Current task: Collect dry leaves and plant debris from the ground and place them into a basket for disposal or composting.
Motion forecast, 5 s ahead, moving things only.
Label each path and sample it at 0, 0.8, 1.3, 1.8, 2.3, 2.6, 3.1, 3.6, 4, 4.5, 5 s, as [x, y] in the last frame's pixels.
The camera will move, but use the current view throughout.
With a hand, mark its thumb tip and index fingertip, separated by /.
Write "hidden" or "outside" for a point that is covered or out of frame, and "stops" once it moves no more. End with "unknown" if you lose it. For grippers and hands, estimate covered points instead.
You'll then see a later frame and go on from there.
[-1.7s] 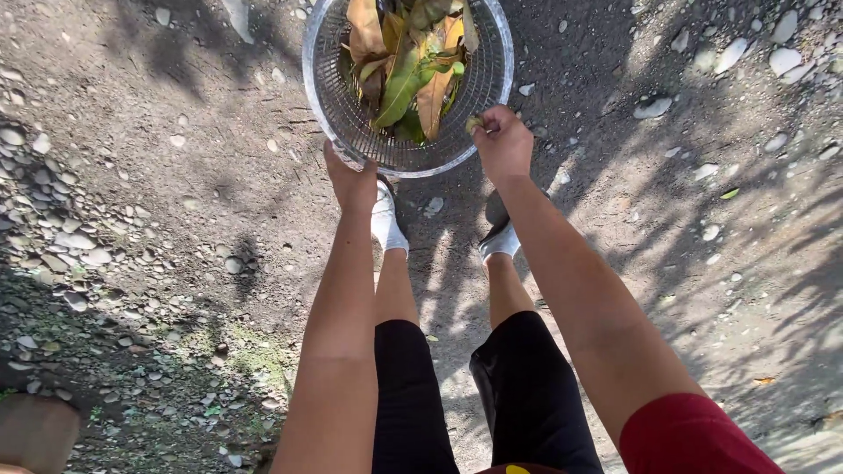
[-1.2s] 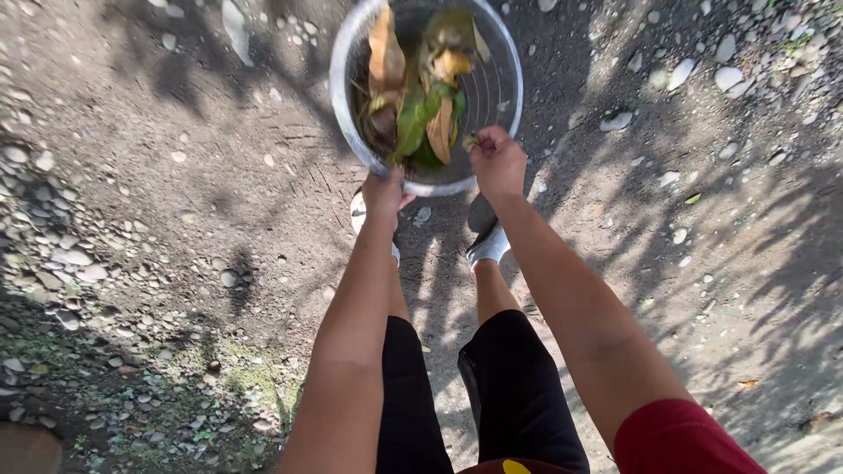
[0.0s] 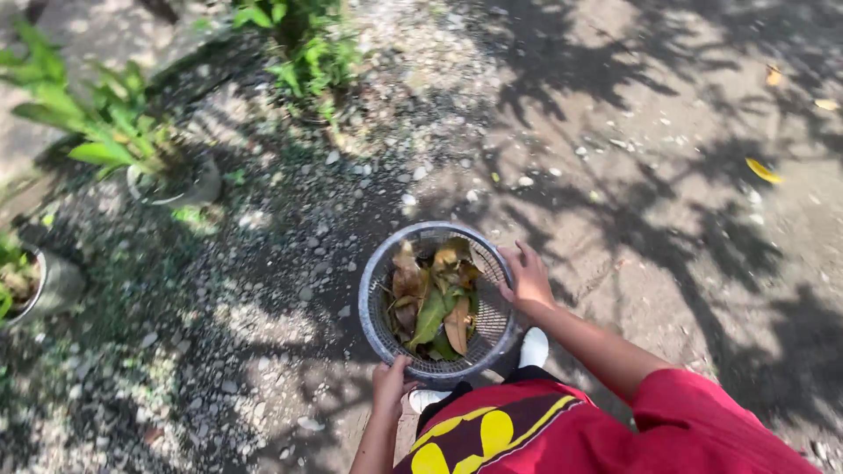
gray plastic mesh basket: [441, 300] [694, 291] [753, 422] [695, 397] outside outside outside outside outside outside outside
left hand: [407, 361]/[410, 364] [494, 266]/[483, 261] [436, 218]/[426, 221] [535, 168]/[530, 166] [599, 163]/[589, 164] [655, 154]/[645, 154] [777, 90]/[763, 95] outside outside outside outside
right hand: [502, 289]/[498, 258] [708, 340]/[712, 345] [716, 418]/[705, 411] [638, 396]/[644, 405] [830, 352]/[826, 361] outside outside outside outside outside outside

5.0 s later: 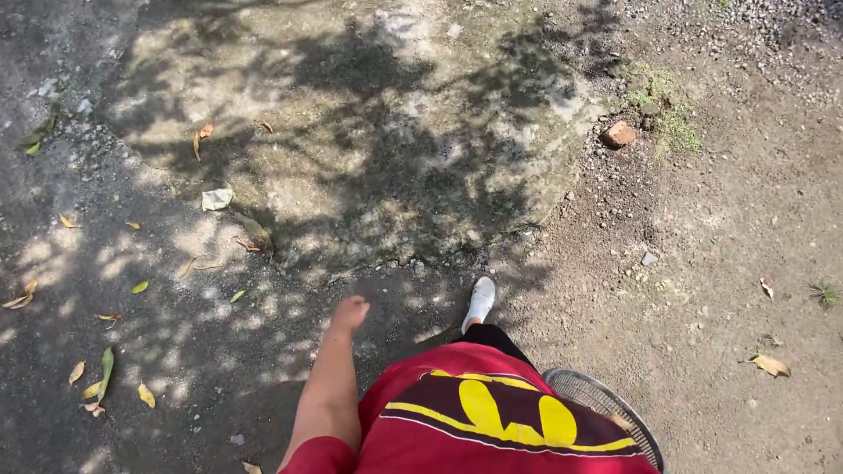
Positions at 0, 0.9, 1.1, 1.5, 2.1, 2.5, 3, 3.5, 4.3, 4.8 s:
gray plastic mesh basket: [606, 411] [615, 136] [616, 147] [636, 117] outside outside outside outside outside outside
left hand: [369, 303]/[367, 301] [387, 131]/[380, 136] [394, 70]/[389, 74] [431, 46]/[425, 50] outside/[455, 4] outside outside outside outside outside
right hand: [616, 427]/[620, 431] [629, 161]/[628, 167] [611, 182]/[615, 182] [616, 142]/[624, 141] outside outside outside outside outside outside

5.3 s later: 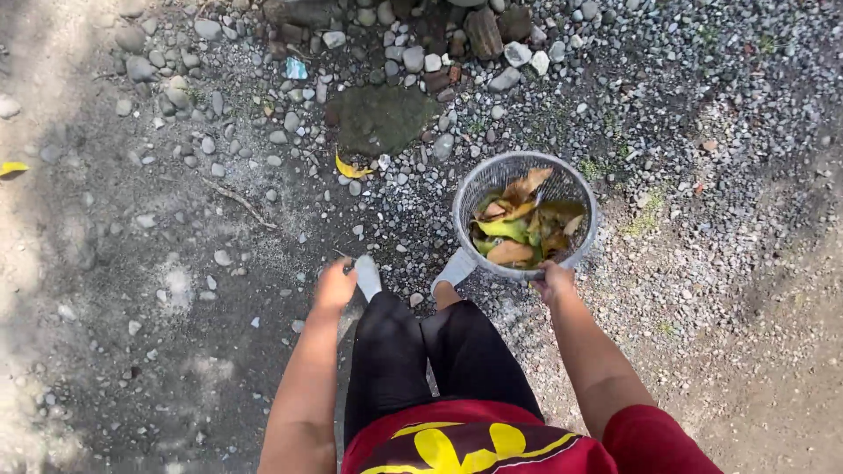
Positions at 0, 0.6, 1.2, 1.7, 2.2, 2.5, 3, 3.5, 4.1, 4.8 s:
gray plastic mesh basket: [524, 215] [477, 119] [483, 141] [483, 141] [483, 141] [470, 141] [461, 138] [497, 136] [488, 138] [488, 138]
long curved yellow leaf: [350, 169] [350, 169] [350, 169] [483, 152] [485, 165] [470, 171] [473, 169] [477, 167] [467, 181] [467, 181]
small narrow yellow-green leaf: [539, 272] [539, 272] [539, 272] [539, 272] [539, 272] [539, 272] [542, 285] [539, 244] [525, 206] hidden
left hand: [355, 272]/[348, 261] [347, 179]/[347, 173] [348, 183]/[349, 175] [462, 153]/[468, 148] [467, 170]/[477, 168] [459, 173]/[466, 164] [464, 174]/[457, 166] [481, 166]/[483, 161] [507, 186]/[508, 178] [457, 147]/[460, 137]
right hand: [542, 261]/[545, 265] [493, 178]/[498, 176] [526, 265]/[529, 265] [503, 225]/[505, 221] [479, 183]/[481, 169] [488, 196]/[490, 183] [534, 286]/[544, 288] [539, 250]/[546, 245] [526, 209]/[530, 200] [501, 159]/[502, 150]

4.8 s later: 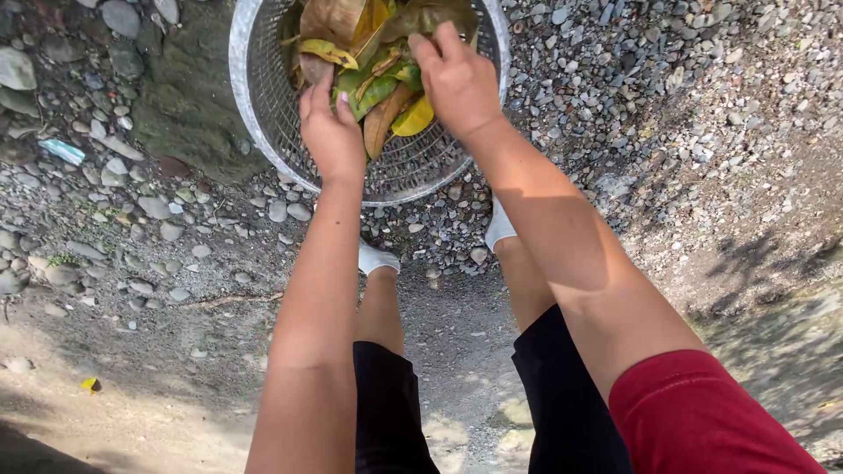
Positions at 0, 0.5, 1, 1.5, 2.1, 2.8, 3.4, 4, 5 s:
gray plastic mesh basket: [369, 72] [369, 72] [369, 72] [390, 73] [357, 352] [82, 464] [4, 310] [98, 257] [56, 256]
long curved yellow leaf: [415, 118] [415, 118] [415, 118] [419, 119] [438, 338] [163, 409] [35, 232] [119, 181] [107, 189]
left hand: [340, 96]/[326, 73] [358, 83]/[336, 30] [362, 86]/[336, 44] [344, 168]/[306, 151] [349, 409]/[344, 394] outside [76, 376]/[92, 369] [120, 332]/[138, 327] [90, 338]/[108, 332]
right hand: [429, 58]/[416, 38] [378, 67]/[365, 15] [376, 82]/[393, 52] [435, 164]/[404, 102] [449, 391]/[399, 376] outside outside outside outside

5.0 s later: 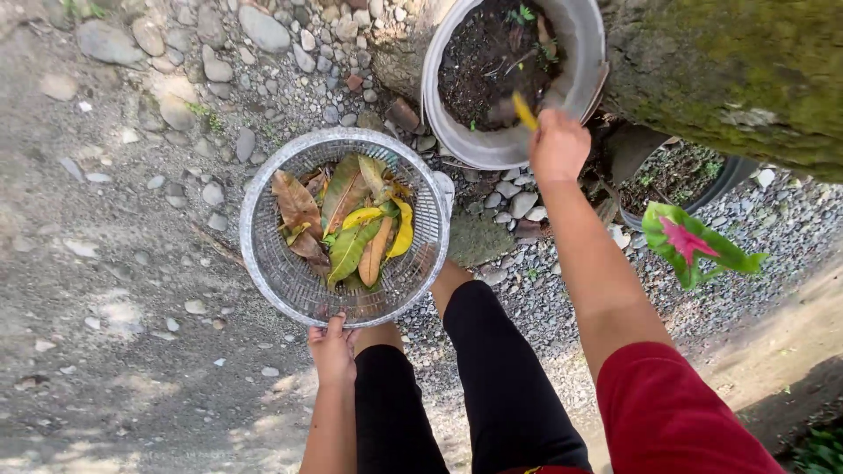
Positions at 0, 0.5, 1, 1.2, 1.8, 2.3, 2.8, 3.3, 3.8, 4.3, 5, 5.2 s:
gray plastic mesh basket: [345, 226] [345, 257] [356, 302] [334, 350] outside outside outside outside outside outside outside outside
long curved yellow leaf: [402, 229] [401, 266] [397, 332] [389, 371] outside outside outside outside outside outside outside outside
oval yellow leaf: [524, 112] [532, 229] [288, 406] [232, 457] outside outside outside outside outside outside outside outside
left hand: [340, 313]/[329, 307] [321, 353]/[312, 341] [295, 404]/[285, 378] [270, 461]/[260, 429] outside outside outside outside outside outside outside outside
right hand: [541, 132]/[545, 128] [530, 240]/[537, 238] [340, 383]/[335, 376] [316, 416]/[303, 408] outside outside outside outside outside outside outside outside

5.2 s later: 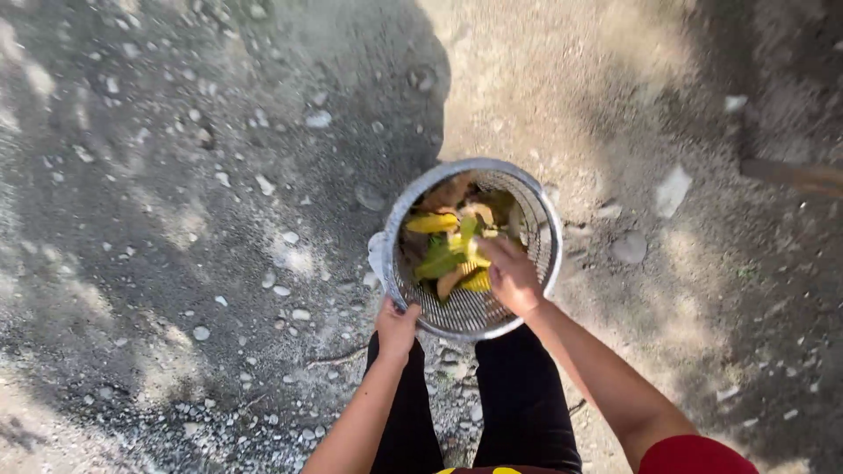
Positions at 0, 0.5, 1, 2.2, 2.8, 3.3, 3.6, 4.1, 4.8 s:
gray plastic mesh basket: [472, 248] [502, 334] [604, 414] outside outside outside outside outside outside
long curved yellow leaf: [477, 280] [553, 358] [628, 465] outside outside outside outside hidden hidden
oval yellow leaf: [432, 224] [458, 285] hidden hidden hidden hidden hidden hidden hidden
broad yellow and green leaf: [472, 241] [424, 283] [583, 317] outside outside outside outside outside outside
left hand: [417, 304]/[410, 294] [415, 388]/[412, 364] [478, 421]/[475, 393] outside outside/[824, 224] outside outside outside outside
right hand: [493, 264]/[477, 241] [451, 312]/[424, 271] [543, 348]/[551, 300] outside outside outside outside outside outside

